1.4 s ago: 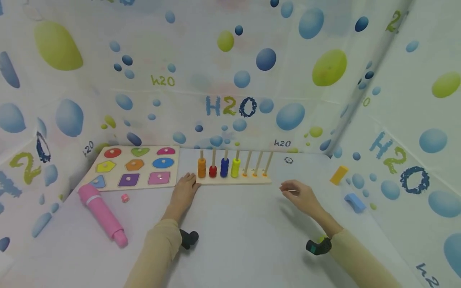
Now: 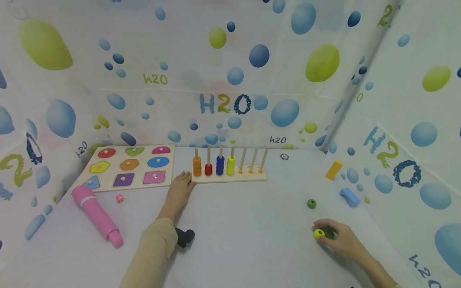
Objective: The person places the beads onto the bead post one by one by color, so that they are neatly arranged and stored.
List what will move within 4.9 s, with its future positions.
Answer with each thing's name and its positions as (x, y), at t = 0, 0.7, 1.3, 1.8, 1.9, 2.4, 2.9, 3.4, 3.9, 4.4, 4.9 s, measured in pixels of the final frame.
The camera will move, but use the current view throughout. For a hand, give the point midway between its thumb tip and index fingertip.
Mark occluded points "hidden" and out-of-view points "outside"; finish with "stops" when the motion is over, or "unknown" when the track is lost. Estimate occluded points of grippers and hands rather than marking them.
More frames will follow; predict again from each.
yellow bead: (318, 234) (273, 205) (241, 163) (236, 147) (235, 146) (232, 156) stops
green bead: (312, 204) (312, 204) (312, 204) (312, 204) (312, 204) (312, 204) (312, 204) (312, 204) (312, 204) (313, 210) (301, 200)
right hand: (309, 231) (265, 203) (233, 160) (227, 145) (226, 145) (227, 144) (235, 161) (266, 178) (293, 194) (307, 207) (294, 197)

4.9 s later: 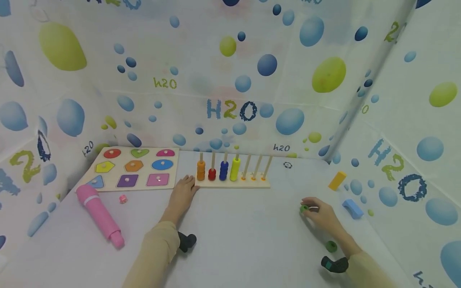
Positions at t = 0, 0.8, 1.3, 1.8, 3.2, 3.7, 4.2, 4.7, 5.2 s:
green bead: (304, 209) (256, 158) (248, 156) (244, 177) stops
green bead: (331, 246) (331, 246) (331, 246) (331, 246) (331, 246) (333, 248) (316, 234) (276, 186) (259, 155)
right hand: (297, 205) (249, 155) (244, 149) (246, 154) (311, 223) (321, 244) (306, 230) (266, 184) (248, 154)

